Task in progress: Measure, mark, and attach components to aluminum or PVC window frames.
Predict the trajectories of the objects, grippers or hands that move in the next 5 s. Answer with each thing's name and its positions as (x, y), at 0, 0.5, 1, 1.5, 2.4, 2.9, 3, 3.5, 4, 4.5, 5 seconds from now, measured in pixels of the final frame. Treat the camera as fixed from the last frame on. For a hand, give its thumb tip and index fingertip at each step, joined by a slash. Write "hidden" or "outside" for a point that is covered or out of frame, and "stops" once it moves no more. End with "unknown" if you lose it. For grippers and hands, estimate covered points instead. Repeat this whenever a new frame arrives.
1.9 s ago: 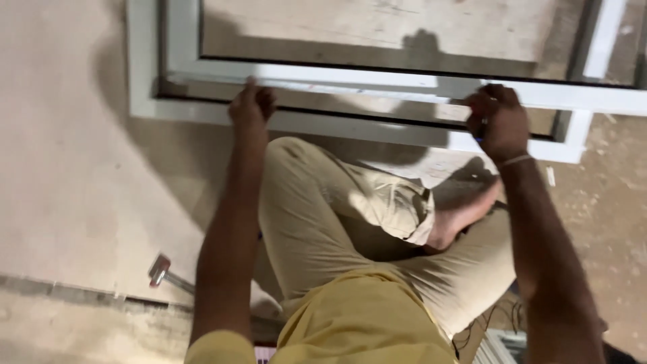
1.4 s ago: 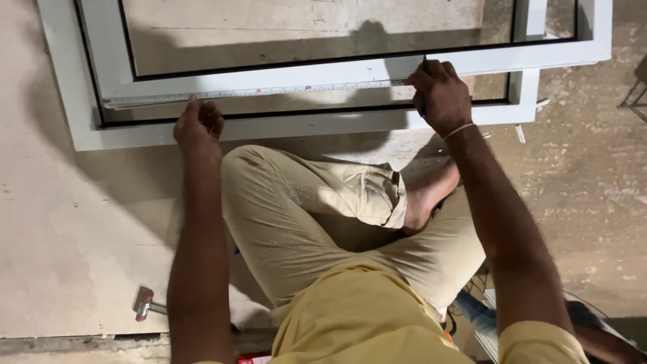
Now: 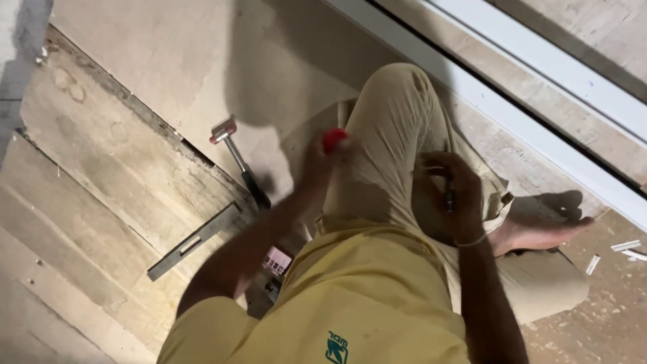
red tape measure: (334, 141) (282, 170) stops
black pen with blue end: (449, 187) (489, 229) (483, 218) (493, 225) (524, 243) (534, 247) (525, 250) (518, 232) (477, 271) (557, 298) (447, 230)
blue pen cap: hidden hidden (386, 171) (425, 193) (316, 163) stops
slotted metal template: (194, 241) (194, 241) (194, 241) (194, 241) (194, 241) (175, 235) (173, 244) (239, 181) (394, 212) (418, 201) (437, 213)
left hand: (351, 143)/(342, 137) (333, 162)/(327, 147) (387, 179)/(390, 170) (421, 203)/(430, 187) (276, 158)/(269, 156) (226, 206)/(216, 197) (222, 205)/(216, 201) (249, 188)/(238, 158) (417, 219)/(423, 200) (448, 248)/(462, 242) (409, 229)/(421, 217)
right hand: (416, 177)/(426, 157) (478, 208)/(483, 189) (465, 211)/(458, 200) (473, 219)/(467, 206) (516, 229)/(511, 215) (528, 226)/(528, 213) (521, 229)/(516, 220) (511, 219)/(510, 208) (465, 264)/(490, 255) (535, 277)/(544, 280) (427, 236)/(442, 231)

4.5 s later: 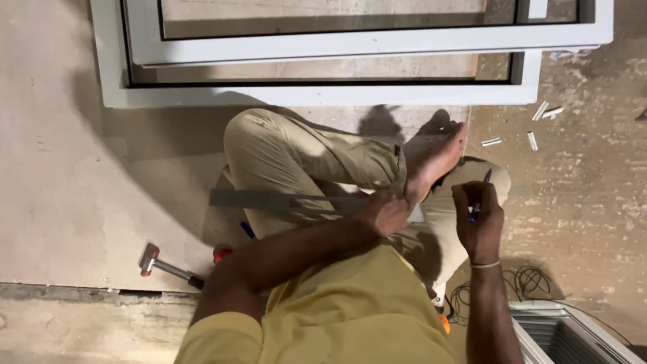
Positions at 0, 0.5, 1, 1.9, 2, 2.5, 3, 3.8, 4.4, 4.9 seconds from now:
black pen with blue end: (480, 196) (370, 204) (409, 231) (482, 280) (490, 285) (477, 230) (465, 208) (438, 207) (472, 204) (496, 198)
slotted metal template: (315, 204) (318, 209) (390, 235) (448, 257) (445, 261) (413, 205) (404, 184) (442, 148) (422, 172) (455, 194)
white window frame: (374, 43) (374, 43) (380, 51) (381, 127) (361, 150) (330, 201) (362, 185) (367, 184) (383, 190) (401, 190)
left hand: (390, 216)/(396, 203) (343, 225)/(345, 209) (374, 82)/(370, 34) (344, 139)/(333, 93) (341, 163)/(334, 125) (315, 219)/(309, 182) (360, 206)/(359, 180) (370, 179)/(355, 161) (365, 193)/(362, 167) (393, 211)/(399, 180)
right hand: (454, 192)/(463, 189) (359, 221)/(367, 208) (394, 252)/(407, 233) (461, 285)/(469, 280) (473, 289)/(475, 284) (444, 247)/(461, 233) (439, 224)/(455, 214) (416, 208)/(435, 195) (436, 213)/(464, 196) (444, 216)/(469, 194)

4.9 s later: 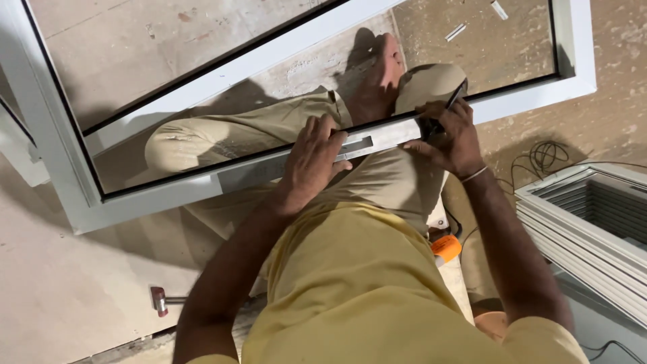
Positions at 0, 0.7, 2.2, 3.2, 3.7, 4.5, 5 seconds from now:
black pen with blue end: (451, 103) (398, 119) hidden (404, 117) (405, 115) (387, 120) (388, 123)
white window frame: (346, 148) (359, 144) stops
left hand: (351, 170)/(341, 138) (340, 164)/(330, 134) (337, 158)/(329, 136) (337, 162)/(326, 133) (336, 162)/(328, 134) (334, 163)/(325, 137) (331, 163)/(324, 138)
right hand: (406, 149)/(422, 112) (385, 149)/(382, 129) (411, 156)/(435, 121) (393, 145)/(388, 120) (394, 148)/(390, 123) (380, 153)/(373, 128) (382, 154)/(375, 130)

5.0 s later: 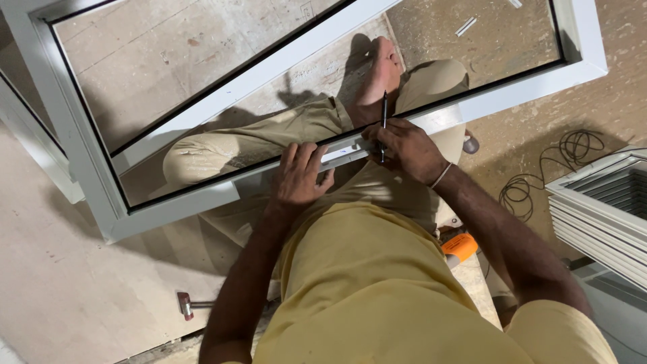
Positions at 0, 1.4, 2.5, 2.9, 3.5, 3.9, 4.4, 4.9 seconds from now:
black pen with blue end: (383, 125) (385, 132) (387, 130) (387, 131) (395, 151) (349, 165) (344, 167) (344, 155)
left hand: (331, 170)/(321, 147) (335, 174)/(322, 149) (339, 175)/(324, 148) (335, 176)/(323, 149) (337, 174)/(322, 149) (330, 178)/(320, 150) (330, 177)/(319, 153) (334, 178)/(316, 159)
right hand: (380, 156)/(370, 134) (376, 160)/(368, 139) (373, 162)/(371, 141) (378, 159)/(371, 139) (390, 150)/(373, 142) (346, 166)/(340, 157) (339, 173)/(333, 158) (336, 161)/(335, 154)

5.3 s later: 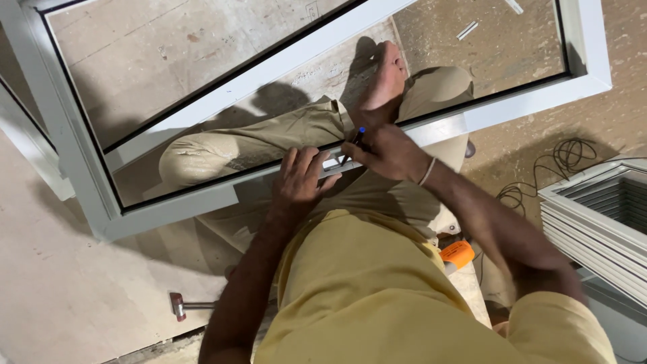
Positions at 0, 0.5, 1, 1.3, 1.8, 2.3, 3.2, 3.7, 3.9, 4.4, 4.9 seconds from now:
black pen with blue end: (353, 146) (382, 134) (365, 150) (356, 177) (347, 187) (373, 174) (381, 170) (377, 158) (377, 163) (372, 137) (336, 154)
right hand: (346, 149)/(362, 154) (371, 142)/(388, 146) (362, 158)/(361, 132) (355, 186)/(349, 172) (346, 192)/(336, 170) (372, 184)/(365, 162) (376, 169)/(378, 153) (375, 162)/(381, 153) (375, 169)/(381, 158) (365, 148)/(386, 150) (329, 167)/(332, 156)

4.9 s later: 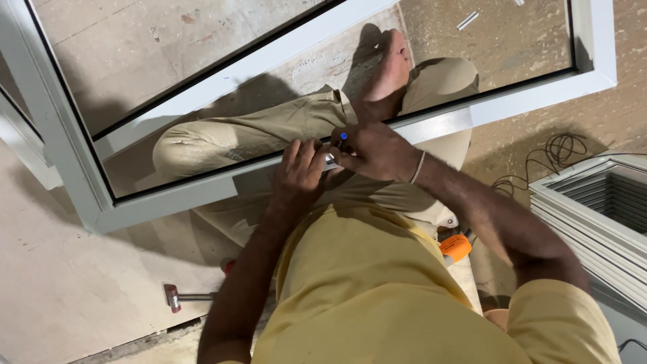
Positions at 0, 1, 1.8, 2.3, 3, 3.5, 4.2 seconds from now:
black pen with blue end: (340, 145) (417, 112) outside outside outside (355, 66) (350, 82)
slotted metal template: (344, 155) (353, 154) (249, 20) (226, 20) (261, 52) (308, 124) (303, 135)
white window frame: (354, 150) (350, 155) (244, 22) outside outside outside hidden
white window frame: (263, 60) (263, 60) (263, 60) (263, 60) (254, 59) (296, 131) (302, 136)
left hand: (340, 165)/(324, 144) (325, 178)/(310, 151) (230, 59)/(207, 31) (212, 57)/(188, 30) (227, 80)/(224, 69) (278, 159)/(267, 133) (276, 167)/(260, 141)
right hand: (333, 157)/(336, 147) (413, 141)/(409, 124) outside outside (303, 23)/(301, 14) (360, 96)/(352, 82) (368, 120)/(347, 98)

